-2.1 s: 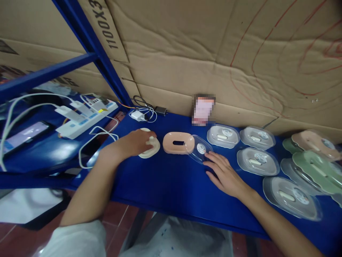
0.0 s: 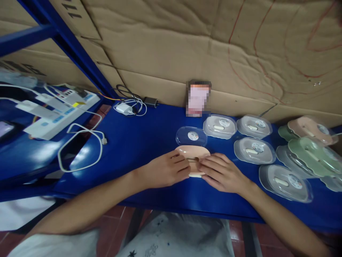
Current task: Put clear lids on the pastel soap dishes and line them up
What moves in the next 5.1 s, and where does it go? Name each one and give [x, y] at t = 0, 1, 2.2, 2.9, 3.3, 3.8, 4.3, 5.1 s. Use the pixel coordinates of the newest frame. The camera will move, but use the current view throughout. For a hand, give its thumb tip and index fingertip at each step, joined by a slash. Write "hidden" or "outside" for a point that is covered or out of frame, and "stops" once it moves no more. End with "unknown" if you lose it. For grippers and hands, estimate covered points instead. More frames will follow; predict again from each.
pink soap dish tray: [193, 158] [203, 156] [190, 148] [168, 128] [168, 128] [172, 135] [167, 131] [165, 134]
cream soap dish base: [194, 173] [205, 172] [192, 161] hidden hidden [181, 143] stops
clear lid with sticker: [191, 136] [180, 136] [190, 145] [162, 115] stops
grey soap dish tray: [220, 128] [220, 128] [220, 128] [220, 128] [218, 129] [216, 135] [206, 133] [206, 133]
cream soap dish base: hidden hidden hidden hidden hidden [211, 145] [203, 143] [203, 143]
grey soap dish tray: [254, 152] [254, 152] [254, 152] [254, 152] [254, 152] [254, 152] [250, 151] [235, 155]
clear lid with sticker: [255, 148] [255, 148] [255, 148] [255, 148] [255, 148] [255, 148] [252, 146] [247, 147]
left hand: [188, 173]/[190, 170] [177, 147]/[182, 134] [181, 157]/[193, 144] [163, 124]/[164, 114] [174, 141]/[180, 133] [176, 145]/[180, 140] [175, 137]/[181, 130] [179, 149]/[179, 149]
right hand: [204, 177]/[196, 169] [209, 172]/[204, 162] [206, 163]/[205, 146] [221, 131]/[219, 119] [213, 140]/[210, 130] [221, 140]/[216, 129] [242, 158]/[247, 138] [235, 161]/[230, 147]

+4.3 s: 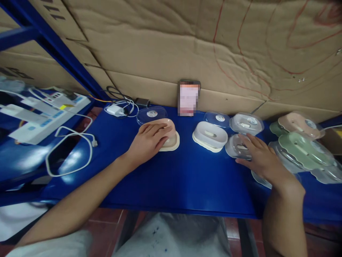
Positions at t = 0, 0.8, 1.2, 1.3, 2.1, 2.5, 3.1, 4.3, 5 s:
grey soap dish tray: [240, 148] [226, 152] [222, 130] [222, 126] [221, 118] stops
cream soap dish base: hidden [223, 165] [218, 177] stops
clear lid with sticker: [242, 143] [235, 158] stops
grey soap dish tray: [246, 125] [246, 125] [246, 125] [246, 125] [246, 125] [246, 129] [242, 135] [248, 140] [248, 140]
grey soap dish tray: [262, 177] [262, 177] [262, 177] [262, 177] [262, 177] [262, 177] [262, 177] [276, 176] [254, 177]
clear lid with sticker: [284, 178] [284, 178] [284, 178] [284, 178] [284, 178] [284, 178] [284, 178] [280, 173] [258, 174]
left hand: [166, 137]/[173, 129] [171, 148]/[170, 149] [176, 156]/[178, 153] [176, 156]/[179, 153] [177, 158]/[179, 156] [177, 159]/[178, 158] [176, 160]/[177, 159] [176, 169]/[178, 170] [191, 223]/[193, 160]
right hand: [235, 155]/[238, 136] [227, 158]/[222, 145] [227, 143]/[219, 133] [232, 136]/[224, 127] [254, 132]/[256, 123] [247, 139]/[245, 131] [254, 134]/[252, 131] [279, 179]/[281, 158] [254, 193]/[274, 179]

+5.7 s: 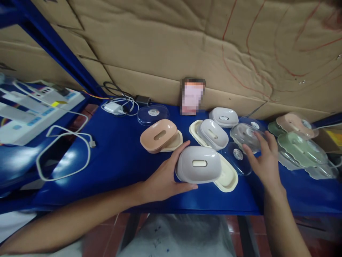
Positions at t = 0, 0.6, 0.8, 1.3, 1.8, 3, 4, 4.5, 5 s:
grey soap dish tray: [199, 164] [203, 154] [233, 133] [288, 128] stops
cream soap dish base: [199, 164] [189, 165] [198, 161] [221, 158] [232, 144] [223, 141] stops
clear lid with sticker: [247, 135] [257, 140] stops
green soap dish tray: [300, 149] [300, 149] [300, 149] [296, 147] [299, 149] [206, 162] [231, 135] [242, 142] [242, 142]
cream scalloped soap dish base: hidden hidden hidden hidden hidden [214, 163] [208, 163] [240, 152] [256, 125]
left hand: [197, 190]/[189, 142] [193, 176]/[184, 132] [194, 179]/[192, 142] [218, 180]/[219, 140] [234, 167]/[235, 130] [204, 183]/[195, 142] [200, 176]/[195, 142] [200, 179]/[197, 143] [198, 172]/[204, 157]
right hand: [244, 147]/[255, 133] [216, 162]/[209, 153] [236, 143]/[231, 135] [282, 149]/[301, 133] [282, 159]/[314, 142] [228, 153]/[226, 133] [222, 153]/[220, 139] [228, 158]/[228, 151] [251, 142]/[256, 127]

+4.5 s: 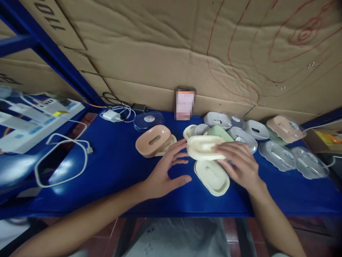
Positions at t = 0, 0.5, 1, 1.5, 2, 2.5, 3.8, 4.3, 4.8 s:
cream scalloped soap dish base: [206, 148] [236, 127] [252, 123] stops
grey scalloped soap dish tray: [277, 156] [277, 156] [277, 168] [200, 174] [200, 166] [200, 163] [223, 128] stops
cream scalloped soap dish base: hidden hidden hidden hidden [199, 165] [187, 177] [234, 122] [225, 118] [225, 118]
clear lid with sticker: [280, 152] [280, 152] [279, 164] [203, 169] [249, 124] [251, 121] stops
grey scalloped soap dish tray: [309, 163] [309, 163] [309, 163] [309, 163] [309, 163] [309, 163] [309, 163] [303, 165] [256, 179]
clear lid with sticker: [312, 159] [312, 159] [312, 159] [312, 159] [312, 159] [312, 159] [312, 159] [305, 161] [261, 174]
left hand: [190, 180]/[187, 146] [189, 174]/[194, 159] [193, 177]/[198, 172] [196, 201]/[191, 149] [195, 189]/[186, 145] [192, 190]/[182, 141] [189, 170]/[191, 152] [191, 169]/[193, 167] [199, 207]/[199, 155]
right hand: [218, 160]/[216, 152] [241, 143]/[245, 130] [270, 172]/[283, 158] [204, 198]/[200, 165] [236, 137]/[237, 122] [208, 178]/[201, 168] [245, 136]/[244, 129] [296, 168]/[317, 162] [255, 197]/[275, 179]

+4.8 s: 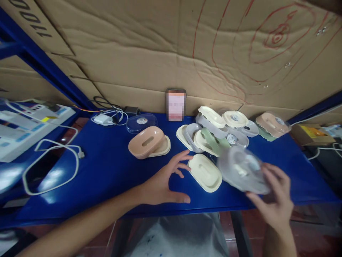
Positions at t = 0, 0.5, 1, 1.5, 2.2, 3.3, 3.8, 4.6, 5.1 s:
grey scalloped soap dish tray: [243, 171] [190, 167] [190, 165] [199, 156] [231, 110] stops
cream scalloped soap dish base: [240, 171] [190, 167] [190, 165] [190, 175] [183, 160] [218, 125] stops
clear lid with sticker: [247, 167] [219, 119] [225, 109] [225, 109] hidden hidden hidden hidden hidden
pink soap dish tray: [273, 124] [273, 124] [273, 124] [273, 124] [273, 124] [273, 124] [268, 122] [214, 154] [197, 145]
cream scalloped soap dish base: hidden hidden hidden hidden hidden hidden hidden [212, 203] [216, 218]
clear lid with sticker: [277, 122] [277, 122] [277, 122] [277, 122] [277, 122] [277, 122] [273, 120] [219, 154] [197, 142]
left hand: [190, 202]/[189, 153] [187, 192]/[182, 147] [187, 188]/[181, 146] [186, 194]/[181, 144] [182, 178]/[178, 143] [179, 173]/[186, 155] [182, 175]/[188, 167] [193, 196]/[201, 177] [201, 231]/[206, 225]
right hand: [244, 189]/[261, 171] [223, 134]/[225, 120] [222, 145]/[218, 131] [216, 167]/[207, 156] [202, 173]/[195, 152] [219, 138]/[219, 130] [266, 117]/[276, 117] [212, 165]/[224, 148] [195, 164]/[199, 148]

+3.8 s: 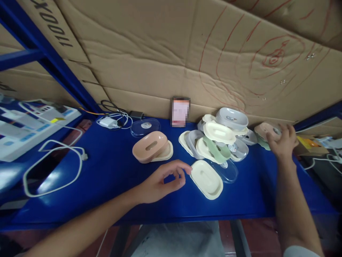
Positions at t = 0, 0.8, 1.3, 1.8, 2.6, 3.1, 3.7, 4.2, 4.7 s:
pink soap dish tray: [266, 131] [218, 160] [201, 151] [189, 155] [145, 202] [158, 174] [162, 172] [149, 169] [149, 169]
cream scalloped soap dish base: hidden [215, 210] [217, 225] [212, 225] [156, 129] [156, 125] stops
clear lid with sticker: [271, 130] [222, 161] [202, 149] [188, 152] [180, 163] stops
green soap dish tray: [263, 142] [263, 142] [263, 142] [263, 142] [263, 142] [263, 142] [267, 146] [192, 180] [123, 112]
cream scalloped soap dish base: hidden hidden hidden hidden hidden hidden hidden [190, 178] [125, 112]
clear lid with sticker: hidden [265, 136] [265, 136] [265, 136] [265, 136] [265, 136] [269, 143] [196, 176] [177, 149]
left hand: [187, 180]/[192, 173] [195, 203]/[204, 183] [203, 239]/[208, 233] [198, 229]/[210, 229] [154, 141]/[150, 126] [161, 162]/[167, 146] [170, 171]/[174, 169] [181, 204]/[184, 148] [131, 121]/[111, 104]
right hand: [264, 127]/[274, 127] [214, 172]/[226, 155] [198, 170]/[202, 154] [187, 169]/[190, 153] [168, 185]/[165, 170] [193, 186]/[177, 179] [261, 149]/[271, 144] [201, 197]/[201, 179] [181, 162]/[180, 150]

